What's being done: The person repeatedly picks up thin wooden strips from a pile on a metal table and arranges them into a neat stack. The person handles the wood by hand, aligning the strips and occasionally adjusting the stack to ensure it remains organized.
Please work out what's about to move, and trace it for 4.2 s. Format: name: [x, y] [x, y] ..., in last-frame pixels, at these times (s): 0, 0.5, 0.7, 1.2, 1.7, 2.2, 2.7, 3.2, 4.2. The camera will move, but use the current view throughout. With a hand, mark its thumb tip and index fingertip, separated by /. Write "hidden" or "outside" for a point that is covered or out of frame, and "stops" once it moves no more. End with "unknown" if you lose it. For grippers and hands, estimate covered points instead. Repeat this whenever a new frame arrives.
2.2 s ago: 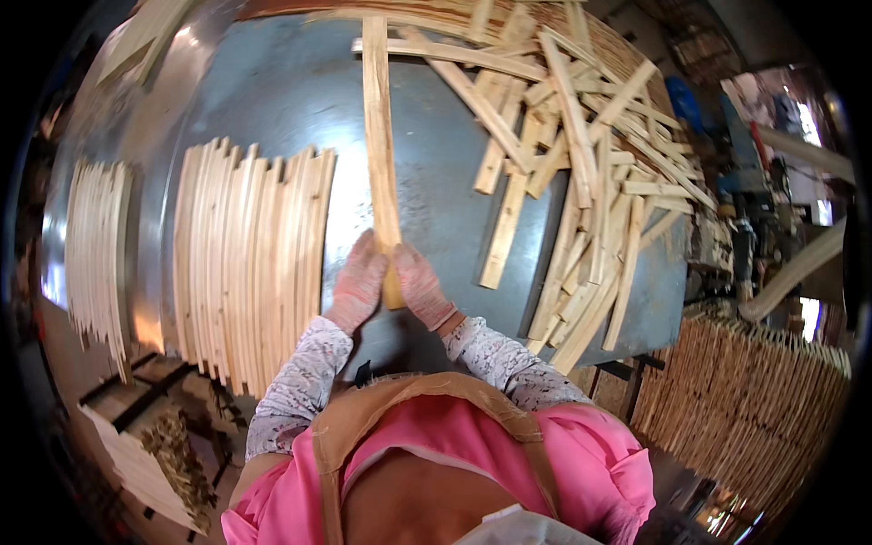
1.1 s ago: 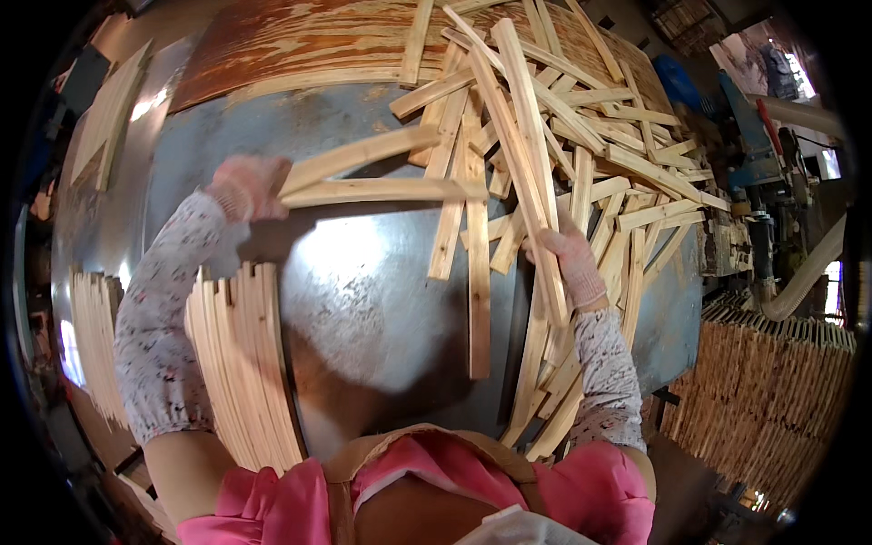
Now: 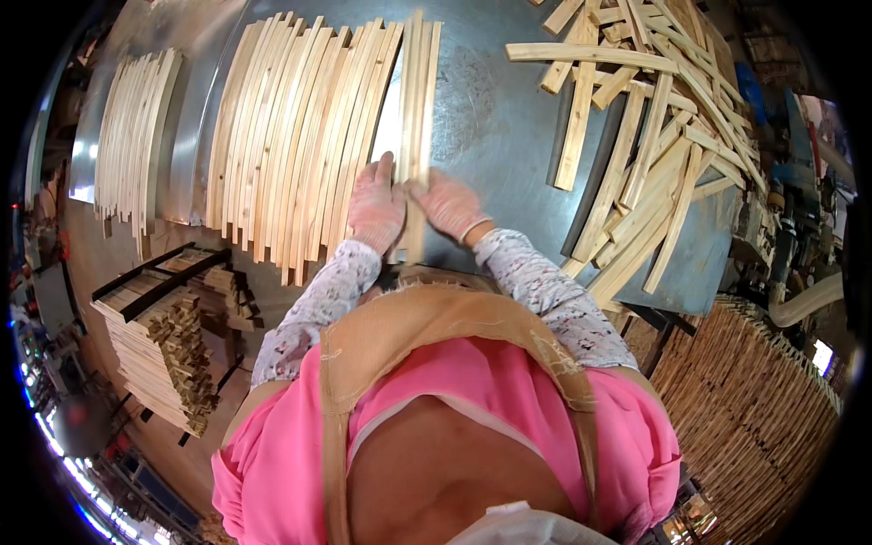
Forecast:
pair of pale wooden strips: [411, 136] [390, 105] hidden hidden hidden hidden hidden hidden hidden
pair of pale wooden strips: [426, 136] [406, 111] hidden hidden hidden hidden hidden hidden hidden
pale wooden strip: [593, 56] [593, 56] [603, 60] [561, 111] [479, 118] [257, 117] [198, 134] [186, 168] [186, 168]
pair of pale wooden strips: hidden [585, 100] [573, 119] [614, 104] [628, 156] [443, 136] [436, 138] [440, 141] [493, 98]
row of aligned wooden strips: [297, 139] [297, 139] [297, 139] [297, 139] [297, 139] [297, 139] [297, 139] [328, 160] [386, 128]
left hand: [400, 179]/[389, 161] [501, 126]/[487, 89] [550, 125]/[540, 86] [529, 140]/[527, 145] [469, 165]/[461, 150] [245, 184]/[231, 171] [192, 177]/[177, 171] [229, 173]/[219, 166] [304, 131]/[294, 119]
right hand: [413, 186]/[423, 181] [563, 158]/[591, 146] [560, 194]/[587, 174] [628, 161]/[653, 148] [623, 239]/[623, 207] [423, 205]/[443, 179] [419, 179]/[448, 159] [421, 112]/[453, 101] [465, 85]/[481, 64]

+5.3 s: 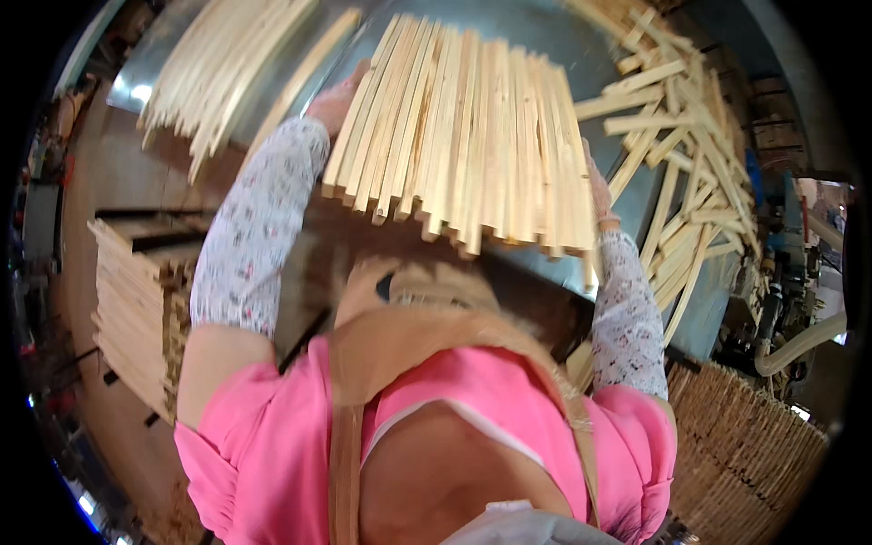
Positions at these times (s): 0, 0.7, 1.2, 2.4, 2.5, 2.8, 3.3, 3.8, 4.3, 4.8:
pale wooden strip: [300, 79] [293, 84] [253, 50] [302, 24] [279, 46] [310, 87] stops
pair of pale wooden strips: [580, 170] [506, 159] [443, 117] hidden hidden hidden hidden hidden hidden hidden
row of aligned wooden strips: [463, 136] [419, 121] [359, 88] [362, 90] [362, 90] [362, 90] [362, 90] [354, 86] [373, 81] [373, 81]
pale wooden strip: hidden hidden hidden hidden hidden [409, 77] [403, 55] [290, 53] hidden hidden
left hand: [370, 105]/[370, 81] [304, 111]/[282, 98] [256, 69]/[243, 56] [266, 81]/[266, 71] [258, 83]/[257, 74] [386, 133]/[375, 105] [374, 130]/[365, 110] [263, 98]/[255, 75] [291, 117]/[269, 92] [533, 106]/[525, 70]
right hand: [572, 187]/[573, 162] [507, 168]/[501, 156] [423, 133]/[440, 122] outside outside [446, 16]/[455, 15] outside [398, 119]/[422, 109] [442, 100]/[457, 87] [601, 180]/[628, 173]

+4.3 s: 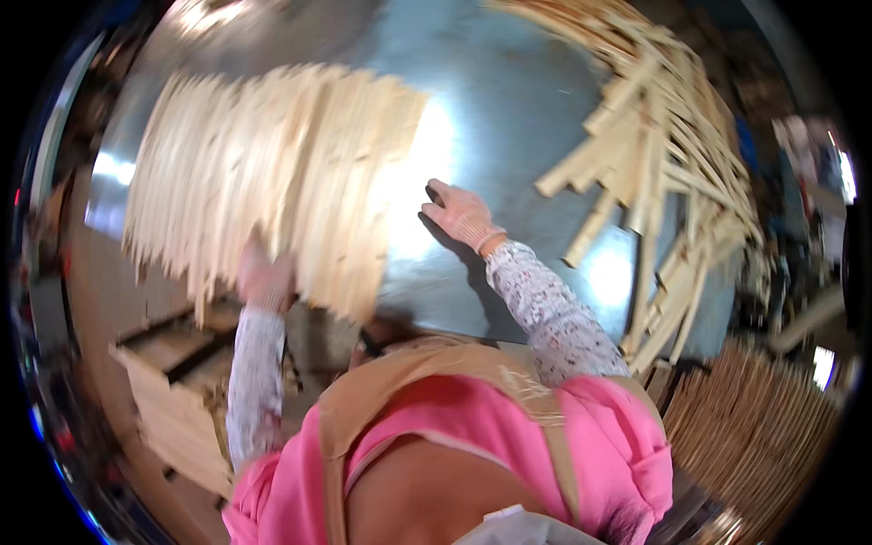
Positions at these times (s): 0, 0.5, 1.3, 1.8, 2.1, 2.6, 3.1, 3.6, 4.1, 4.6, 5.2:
pair of pale wooden strips: hidden [589, 137] [564, 198] [477, 197] [461, 222] [456, 228] hidden hidden hidden hidden hidden
pair of pale wooden strips: hidden [621, 194] [629, 234] [572, 219] [510, 230] [487, 213] [457, 208] [468, 213] [476, 195] hidden hidden
pale wooden strip: hidden hidden hidden hidden hidden hidden hidden [441, 199] [428, 211] [432, 187] outside
left hand: [284, 251]/[254, 224] [526, 186]/[513, 145] [513, 220]/[538, 233] [476, 260]/[445, 227] [458, 271]/[420, 245] [440, 267]/[441, 259] [300, 270]/[276, 249] [438, 290]/[435, 265] [413, 286]/[422, 270] [419, 284]/[422, 264] [385, 24]/[370, 20]
right hand: [431, 207]/[444, 179] [601, 238]/[627, 223] [614, 301]/[633, 290] [553, 280]/[548, 271] [502, 304]/[497, 295] [453, 282]/[461, 265] [430, 286]/[431, 272] [456, 278]/[447, 270] [475, 273]/[458, 273] [396, 321]/[394, 309] [553, 185]/[583, 175]

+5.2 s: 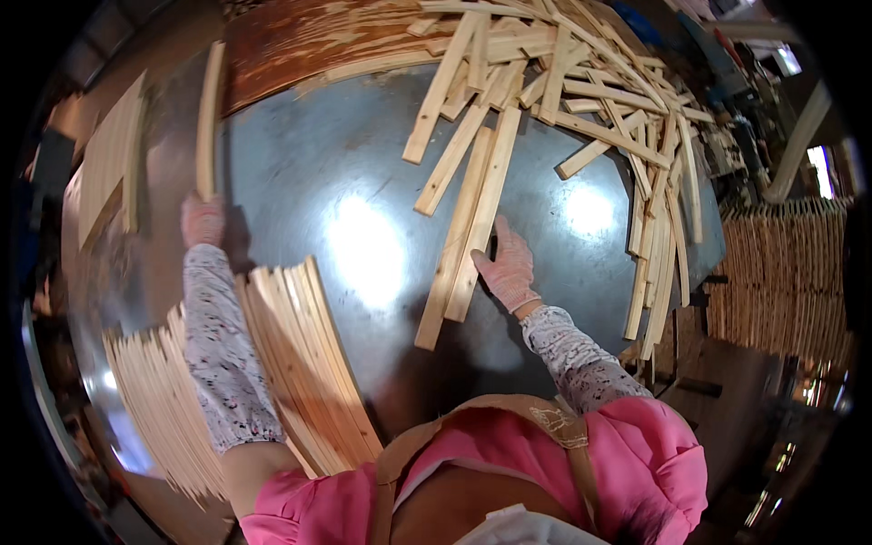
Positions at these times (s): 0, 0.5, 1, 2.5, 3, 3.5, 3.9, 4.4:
pale wooden strip: [208, 129] [206, 148] stops
bunch of pale wooden strips: [471, 225] [471, 211] [501, 179] [451, 353] [450, 354] [447, 386] [421, 396] [374, 366]
bunch of pale wooden strips: [440, 84] [440, 84] [469, 107] [429, 430] [427, 452] [428, 431] [403, 454] [384, 435]
left hand: [221, 195]/[208, 197] [417, 273]/[399, 238] [410, 220]/[405, 187] [449, 409]/[441, 383] [440, 427]/[438, 399] [430, 409]/[434, 393] [413, 422]/[406, 402] [414, 434]/[375, 422]
right hand: [475, 254]/[500, 222] [519, 254]/[546, 234] [474, 213]/[511, 185] [452, 356]/[446, 340] [446, 361]/[442, 344] [445, 386]/[438, 372] [420, 407]/[419, 372] [416, 424]/[404, 395]

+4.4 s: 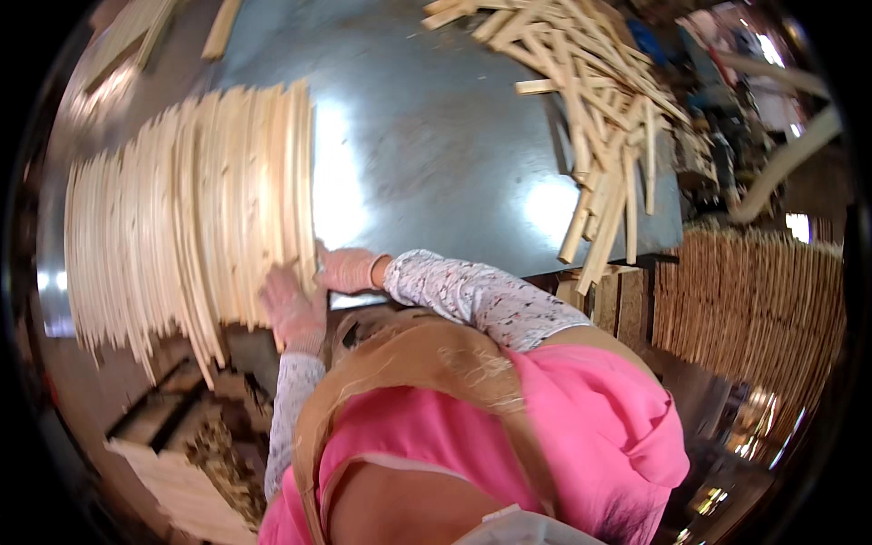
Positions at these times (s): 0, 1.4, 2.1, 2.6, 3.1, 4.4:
bunch of pale wooden strips: hidden [499, 138] [375, 160] [333, 192] [298, 198] hidden
knotty wooden strip: hidden [512, 143] [431, 168] [412, 168] [432, 152] [462, 119]
left hand: [320, 288]/[284, 263] [517, 155]/[507, 155] [386, 219]/[349, 203] [339, 228]/[314, 211] [319, 254]/[275, 226] [475, 117]/[464, 119]
right hand: [323, 275]/[321, 248] [524, 179]/[521, 159] [434, 166]/[429, 175] [415, 176]/[409, 182] [435, 168]/[425, 172] [494, 137]/[486, 139]

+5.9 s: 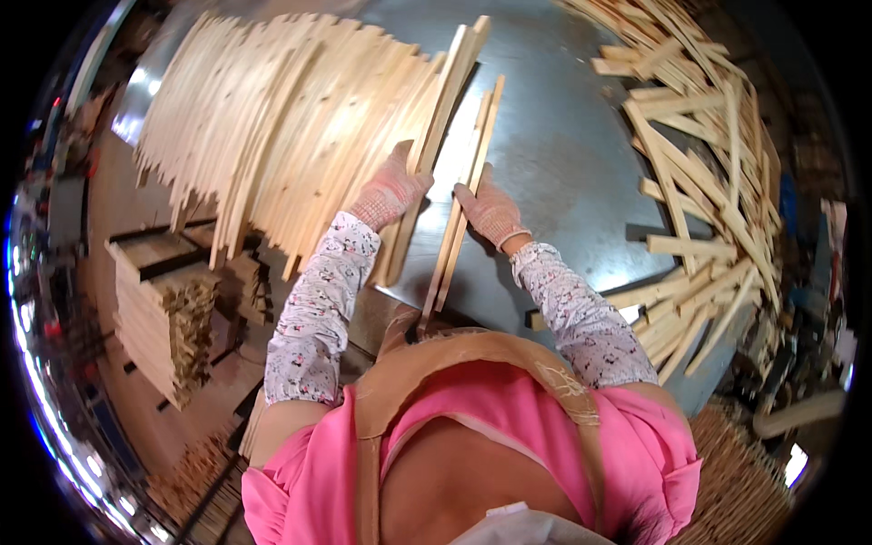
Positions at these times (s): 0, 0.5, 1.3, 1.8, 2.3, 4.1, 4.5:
bunch of pale wooden strips: [444, 170] [390, 178] hidden hidden hidden hidden hidden
pale wooden strip: hidden [635, 179] [618, 217] [461, 182] [423, 186] hidden hidden
bunch of pale wooden strips: hidden [693, 168] [710, 183] [650, 158] [589, 152] [413, 195] [413, 195]
left hand: [427, 175]/[411, 149] [261, 194]/[230, 157] [577, 203]/[582, 181] [423, 262]/[393, 239] [567, 228]/[558, 216] [279, 176]/[259, 163] [375, 161]/[357, 130]
right hand: [455, 190]/[477, 172] [478, 198]/[486, 178] [694, 218]/[705, 197] [674, 206]/[679, 166] [595, 183]/[589, 166] [515, 236]/[521, 209] [628, 198]/[625, 181]

